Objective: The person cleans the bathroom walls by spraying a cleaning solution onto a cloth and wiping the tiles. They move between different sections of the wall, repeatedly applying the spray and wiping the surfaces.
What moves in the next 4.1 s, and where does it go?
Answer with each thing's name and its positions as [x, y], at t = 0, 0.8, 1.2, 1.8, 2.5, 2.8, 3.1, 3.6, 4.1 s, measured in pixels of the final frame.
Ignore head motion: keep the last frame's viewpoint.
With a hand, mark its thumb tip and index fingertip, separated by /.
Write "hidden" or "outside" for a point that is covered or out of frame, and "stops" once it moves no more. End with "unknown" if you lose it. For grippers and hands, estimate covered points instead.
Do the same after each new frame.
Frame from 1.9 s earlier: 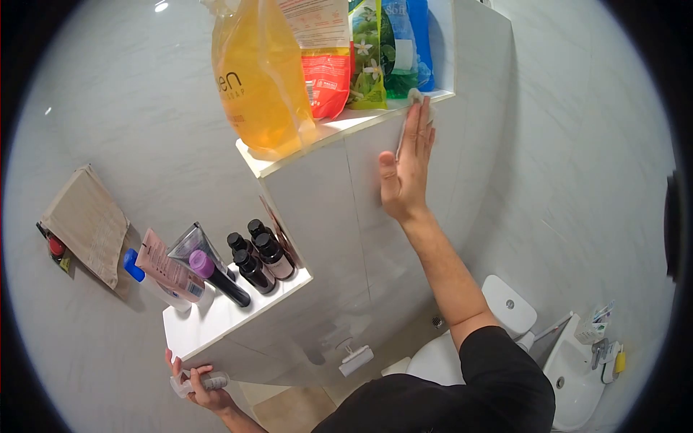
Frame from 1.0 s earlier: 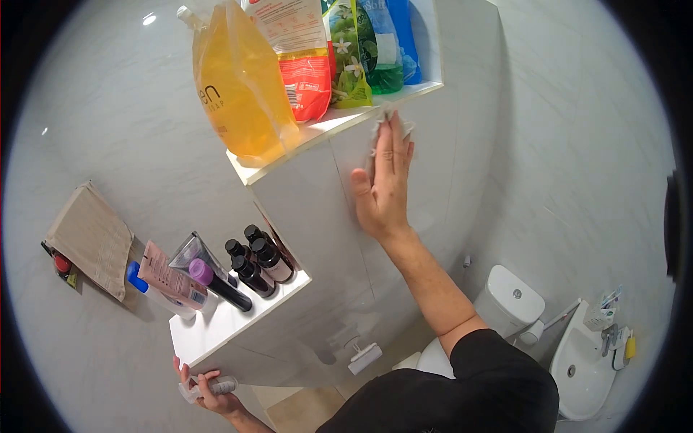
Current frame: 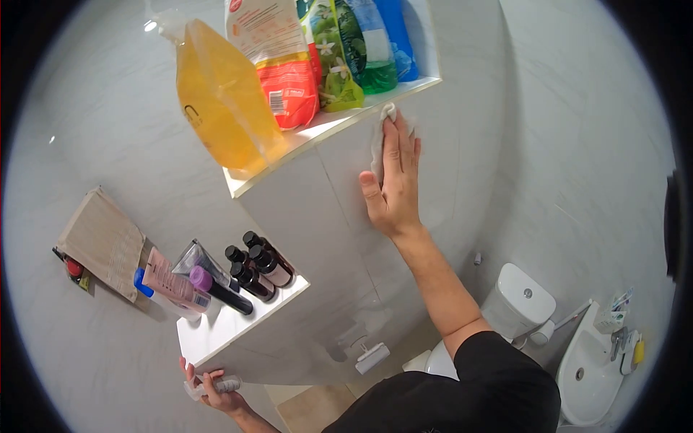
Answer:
white cleaning wipe: [387, 127] [377, 201] [332, 209] [306, 181] [309, 182] [348, 284] [349, 282] [351, 279] [329, 257]
right hand: [350, 181]/[381, 125] [417, 198]/[385, 174] [309, 260]/[308, 216] [291, 255]/[280, 205] [289, 256]/[283, 204] [332, 307]/[325, 285] [300, 278]/[299, 233] [339, 305]/[332, 284] [318, 291]/[317, 253]

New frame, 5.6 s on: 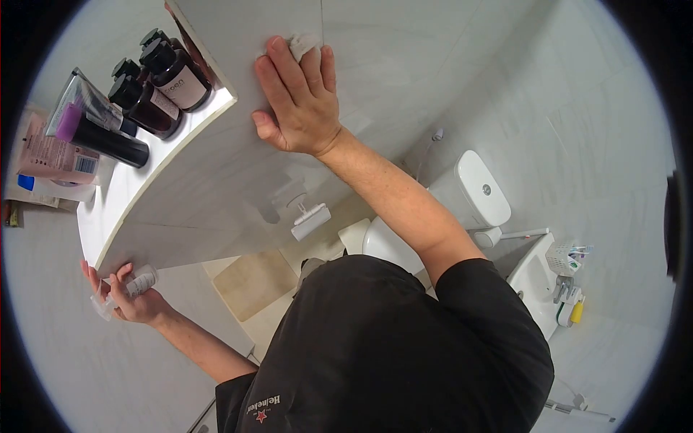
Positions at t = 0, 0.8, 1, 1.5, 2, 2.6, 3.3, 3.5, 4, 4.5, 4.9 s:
white cleaning wipe: [300, 47] [281, 69] [279, 72] [274, 79] [237, 161] [212, 192] [211, 188] [214, 184] hidden hidden hidden
right hand: [257, 115]/[257, 59] [261, 125]/[243, 90] [265, 126]/[237, 90] [275, 113]/[245, 107] [252, 207]/[256, 195] [238, 234]/[242, 223] [236, 231]/[237, 220] [238, 229]/[241, 218] [275, 221]/[279, 215] [336, 210]/[334, 206] [426, 284]/[429, 281]

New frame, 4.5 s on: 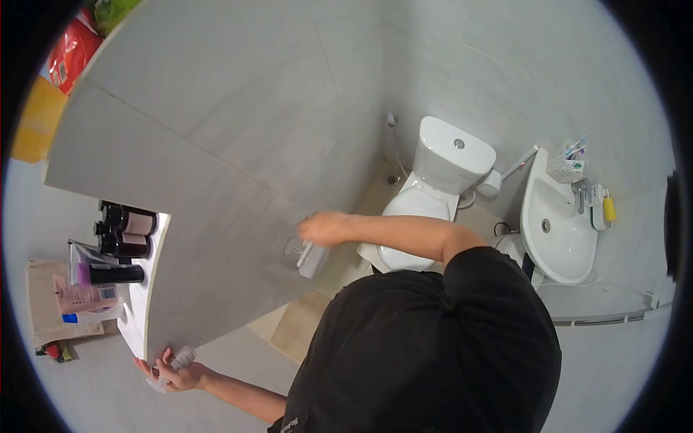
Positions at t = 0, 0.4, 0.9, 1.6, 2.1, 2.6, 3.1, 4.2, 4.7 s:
white cleaning wipe: hidden hidden hidden [288, 394] [304, 390] [316, 384] [390, 392] [484, 381] [495, 340]
small clear spray bottle: [173, 366] [173, 368] [183, 392] [284, 410] [293, 399] [296, 390] [365, 402] [459, 380] [461, 339]
left hand: [155, 362]/[139, 356] [156, 362]/[139, 356] [173, 381]/[157, 373] [287, 406]/[277, 401] [301, 396]/[290, 388] [306, 388]/[292, 380] [383, 401]/[375, 386] [470, 383]/[471, 369] [471, 344]/[472, 330]
right hand: [315, 240]/[313, 238] [446, 261]/[449, 256] [407, 261]/[413, 260] [283, 388]/[285, 385] [296, 387]/[296, 382] [319, 387]/[325, 380] [385, 399]/[381, 394] [492, 377]/[486, 371] [513, 329]/[507, 326]

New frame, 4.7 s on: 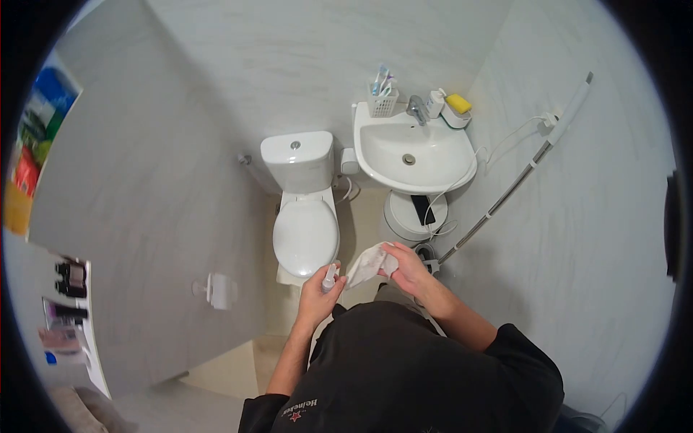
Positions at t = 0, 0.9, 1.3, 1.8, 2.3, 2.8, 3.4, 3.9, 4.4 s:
white cleaning wipe: [370, 264] [448, 175] [450, 171] [427, 150] [415, 143] [417, 136] [421, 133] [417, 151] [445, 182]
small clear spray bottle: [329, 278] [407, 152] [415, 153] [385, 142] [390, 139] [388, 137] [396, 131] [402, 135] [434, 172]
left hand: [342, 279]/[336, 266] [418, 153]/[405, 157] [425, 156]/[414, 153] [403, 139]/[401, 138] [406, 135]/[405, 133] [405, 137]/[403, 134] [412, 133]/[411, 128] [414, 141]/[415, 136] [444, 184]/[447, 176]
right hand: [384, 245]/[379, 246] [456, 166]/[450, 167] [456, 163]/[452, 164] [429, 138]/[425, 139] [427, 138]/[424, 139] [432, 132]/[430, 132] [424, 129]/[426, 129] [413, 158]/[413, 153] [452, 188]/[444, 192]

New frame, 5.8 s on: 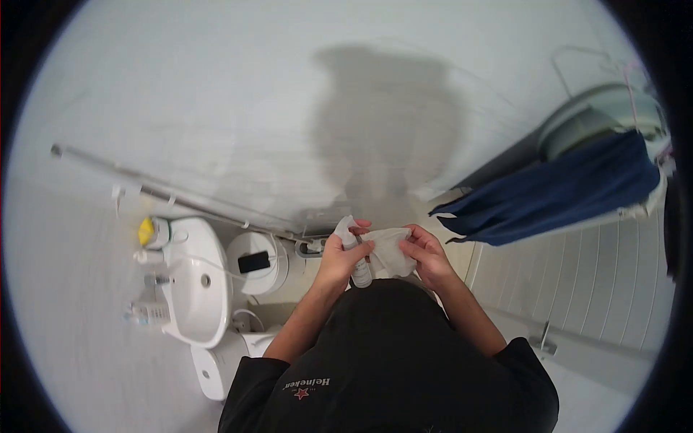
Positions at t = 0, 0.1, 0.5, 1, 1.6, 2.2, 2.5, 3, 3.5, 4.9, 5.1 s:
white cleaning wipe: [390, 250] [377, 251] [383, 248] [407, 236] [412, 222] [406, 219] [399, 224] [398, 228] [404, 228] [428, 212] [425, 214]
small clear spray bottle: [354, 251] [342, 254] [357, 267] [375, 270] [397, 239] [379, 251] [373, 252] [374, 257] [350, 255] [391, 220] [387, 224]
left hand: [372, 244]/[367, 223] [358, 243]/[351, 224] [372, 250]/[357, 238] [388, 253]/[372, 247] [421, 232]/[400, 220] [390, 235]/[376, 223] [382, 236]/[370, 224] [380, 240]/[371, 226] [367, 241]/[353, 235] [410, 221]/[399, 205] [406, 223]/[396, 208]
right hand: [402, 240]/[397, 234] [389, 240]/[383, 234] [381, 230]/[374, 232] [409, 222]/[399, 222] [411, 214]/[402, 218] [410, 203]/[407, 203] [407, 203]/[406, 200] [405, 204]/[399, 210] [404, 198]/[393, 206] [424, 217]/[419, 200] [422, 219]/[417, 202]

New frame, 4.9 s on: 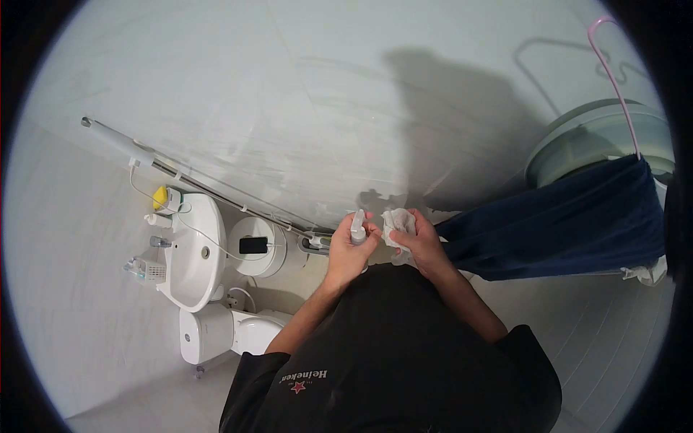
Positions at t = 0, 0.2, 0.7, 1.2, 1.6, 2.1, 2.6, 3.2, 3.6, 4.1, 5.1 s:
white cleaning wipe: [398, 228] [395, 230] [383, 234] [385, 233] [383, 236] [381, 234] [385, 232] [384, 233] [384, 231] [384, 229] [356, 218]
small clear spray bottle: [358, 229] [353, 232] [349, 237] [347, 234] [357, 240] [340, 236] [336, 242] [332, 245] [330, 248] [324, 249] [318, 247]
left hand: [377, 234]/[370, 216] [373, 236]/[367, 219] [369, 240]/[359, 222] [368, 237]/[359, 221] [364, 237]/[356, 221] [357, 235]/[349, 222] [351, 238]/[346, 222] [345, 236]/[341, 221] [342, 234]/[337, 219] [333, 232]/[329, 219] [325, 225]/[322, 218]
right hand: [392, 233]/[394, 215] [389, 234]/[392, 216] [378, 240]/[380, 221] [382, 237]/[384, 220] [379, 238]/[381, 221] [382, 237]/[382, 219] [383, 234]/[383, 216] [389, 228]/[384, 212] [385, 221]/[381, 213] [388, 211]/[381, 206] [374, 213]/[361, 206]

